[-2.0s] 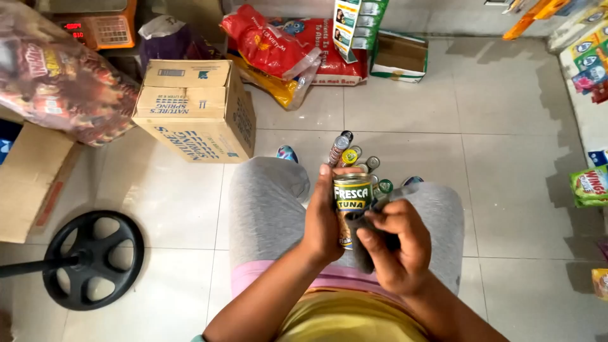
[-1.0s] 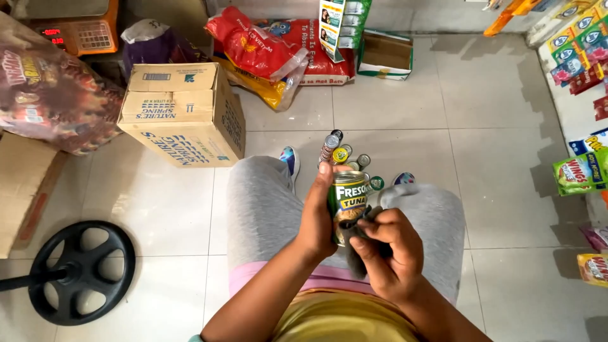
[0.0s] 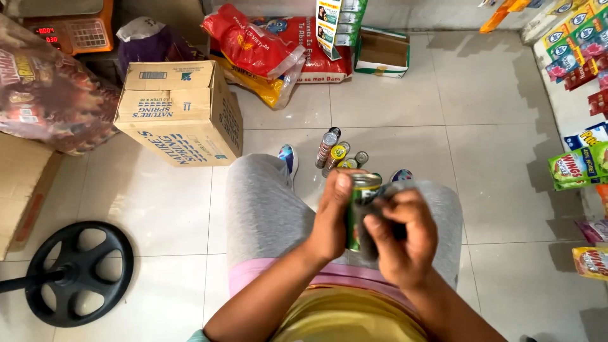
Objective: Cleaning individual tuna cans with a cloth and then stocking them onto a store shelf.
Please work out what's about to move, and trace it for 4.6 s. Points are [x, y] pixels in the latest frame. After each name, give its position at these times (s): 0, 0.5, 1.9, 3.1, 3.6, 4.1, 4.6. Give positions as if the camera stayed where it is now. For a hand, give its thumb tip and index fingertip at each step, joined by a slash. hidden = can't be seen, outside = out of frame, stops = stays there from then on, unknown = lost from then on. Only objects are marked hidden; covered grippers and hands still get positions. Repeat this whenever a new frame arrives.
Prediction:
green Fresca tuna can: [361, 209] [369, 221] [358, 205] [367, 214] [374, 231] [379, 224] [360, 206]
dark gray cleaning cloth: [374, 228] [387, 221] [364, 245] [378, 241] [393, 217] [399, 222] [373, 250]
left hand: [339, 177]/[363, 178] [351, 183]/[372, 185] [341, 169]/[363, 173] [348, 177]/[366, 189] [358, 187]/[385, 191] [358, 184]/[393, 194] [332, 169]/[375, 177]
right hand: [371, 219]/[385, 214] [388, 209]/[403, 206] [360, 239]/[373, 234] [375, 232]/[387, 228] [396, 206]/[410, 202] [398, 211]/[411, 207] [367, 242]/[380, 235]

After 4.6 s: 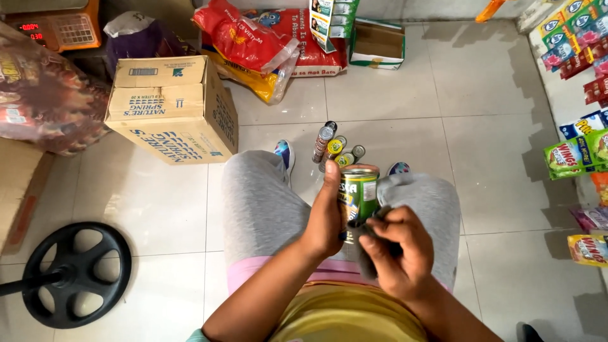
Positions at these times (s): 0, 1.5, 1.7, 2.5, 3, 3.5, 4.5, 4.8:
green Fresca tuna can: [358, 201] [376, 230] [364, 223] [359, 202] [364, 215] [374, 232] [356, 207] [376, 235]
dark gray cleaning cloth: [371, 245] [398, 215] [378, 235] [360, 249] [379, 229] [396, 215] [365, 247] [399, 215]
left hand: [329, 164]/[373, 173] [357, 190]/[376, 194] [352, 186]/[365, 188] [345, 176]/[362, 169] [344, 184]/[364, 176] [365, 194]/[379, 199] [328, 169]/[378, 181] [362, 191]/[385, 202]
right hand: [365, 237]/[378, 230] [400, 205]/[409, 198] [380, 225]/[391, 217] [352, 248]/[363, 242] [378, 218]/[392, 214] [402, 208]/[413, 202] [359, 242]/[373, 237] [405, 206]/[418, 200]

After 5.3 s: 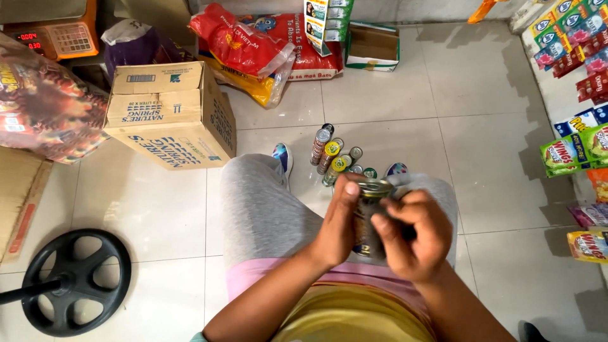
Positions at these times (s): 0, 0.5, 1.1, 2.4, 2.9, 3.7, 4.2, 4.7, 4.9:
green Fresca tuna can: [369, 219] [357, 200] [358, 210] [358, 210] [363, 217] [360, 212] [360, 228] [377, 238] [363, 217]
dark gray cleaning cloth: [382, 231] [361, 241] [365, 243] [360, 253] [368, 242] [360, 251] [376, 233] [399, 213] [370, 241]
left hand: [350, 185]/[368, 188] [329, 171]/[367, 178] [330, 167]/[372, 178] [328, 170]/[368, 180] [340, 178]/[369, 191] [332, 170]/[368, 181] [342, 181]/[372, 197] [365, 191]/[398, 195] [337, 178]/[366, 186]
right hand: [378, 216]/[392, 212] [356, 235]/[371, 232] [362, 237]/[376, 235] [356, 247]/[369, 241] [366, 232]/[379, 230] [355, 245]/[371, 242] [374, 227]/[387, 225] [398, 202]/[411, 199] [369, 236]/[381, 232]

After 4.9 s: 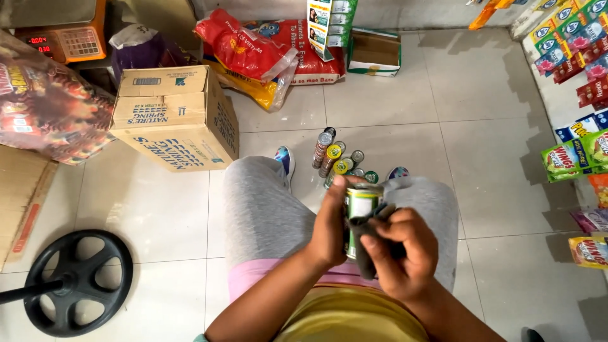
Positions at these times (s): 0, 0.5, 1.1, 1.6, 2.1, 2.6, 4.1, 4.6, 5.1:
green Fresca tuna can: [361, 218] [376, 235] [374, 230] [371, 226] [362, 216] [365, 223] [360, 211] [374, 237] [366, 214]
dark gray cleaning cloth: [368, 241] [401, 219] [394, 213] [387, 234] [359, 253] [385, 217] [356, 244] [394, 214] [373, 238]
left hand: [335, 179]/[364, 187] [366, 193]/[381, 203] [361, 191]/[370, 201] [349, 182]/[389, 193] [336, 175]/[362, 187] [343, 186]/[371, 182] [330, 175]/[365, 182] [359, 190]/[392, 200] [342, 175]/[385, 181]
right hand: [366, 236]/[379, 233] [409, 207]/[419, 204] [400, 203]/[410, 199] [386, 223]/[401, 218] [355, 250]/[367, 246] [368, 218]/[390, 196] [351, 242]/[364, 238] [397, 206]/[410, 202] [369, 230]/[382, 226]

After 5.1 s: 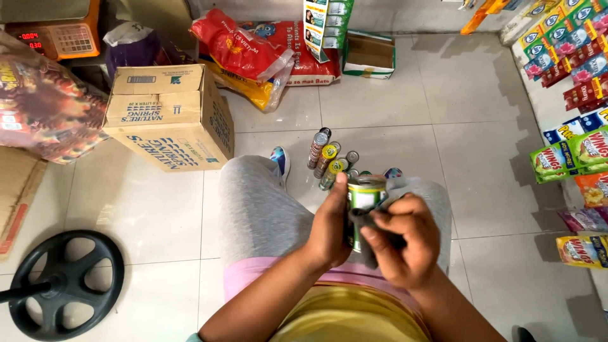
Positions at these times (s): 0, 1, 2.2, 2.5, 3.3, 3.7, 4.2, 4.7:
green Fresca tuna can: [364, 212] [367, 219] [368, 208] [360, 202] [346, 205] [348, 217] [355, 208] [353, 209]
dark gray cleaning cloth: [371, 236] [379, 222] [417, 213] [418, 189] [384, 204] [355, 205] [366, 227] [380, 200]
left hand: [339, 173]/[382, 180] [352, 189]/[366, 183] [379, 231]/[373, 185] [375, 240]/[363, 175] [366, 217]/[348, 178] [367, 215]/[360, 186] [366, 216]/[361, 185] [367, 207]/[356, 177]
right hand: [367, 228]/[380, 223] [376, 215]/[392, 213] [426, 206]/[428, 195] [444, 178]/[435, 164] [360, 204]/[370, 186] [364, 206]/[354, 196] [363, 230]/[349, 223] [365, 192]/[370, 180]

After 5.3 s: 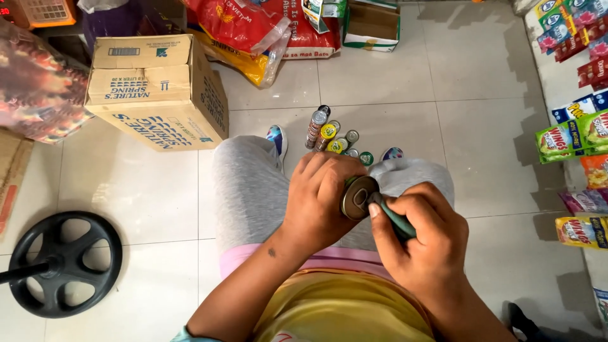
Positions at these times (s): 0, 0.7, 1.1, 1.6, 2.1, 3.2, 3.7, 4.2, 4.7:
green Fresca tuna can: [356, 198] [357, 228] [362, 209] [365, 209] [370, 209] [368, 203] [367, 211] [362, 211] [365, 218]
dark gray cleaning cloth: [394, 217] [358, 250] [377, 237] [419, 228] [408, 216] [404, 214] [397, 227] [434, 213] [406, 219]
left hand: [372, 194]/[359, 168] [362, 247]/[383, 206] [370, 231]/[374, 188] [381, 206]/[370, 180] [383, 198]/[372, 181] [375, 188]/[369, 176] [379, 234]/[381, 187] [372, 230]/[372, 186] [373, 243]/[379, 189]
right hand: [374, 208]/[391, 210] [366, 250]/[354, 247] [375, 241]/[365, 236] [392, 224]/[407, 205] [393, 204]/[405, 193] [384, 204]/[403, 207] [375, 233]/[382, 214] [408, 215]/[417, 197] [386, 230]/[398, 211]

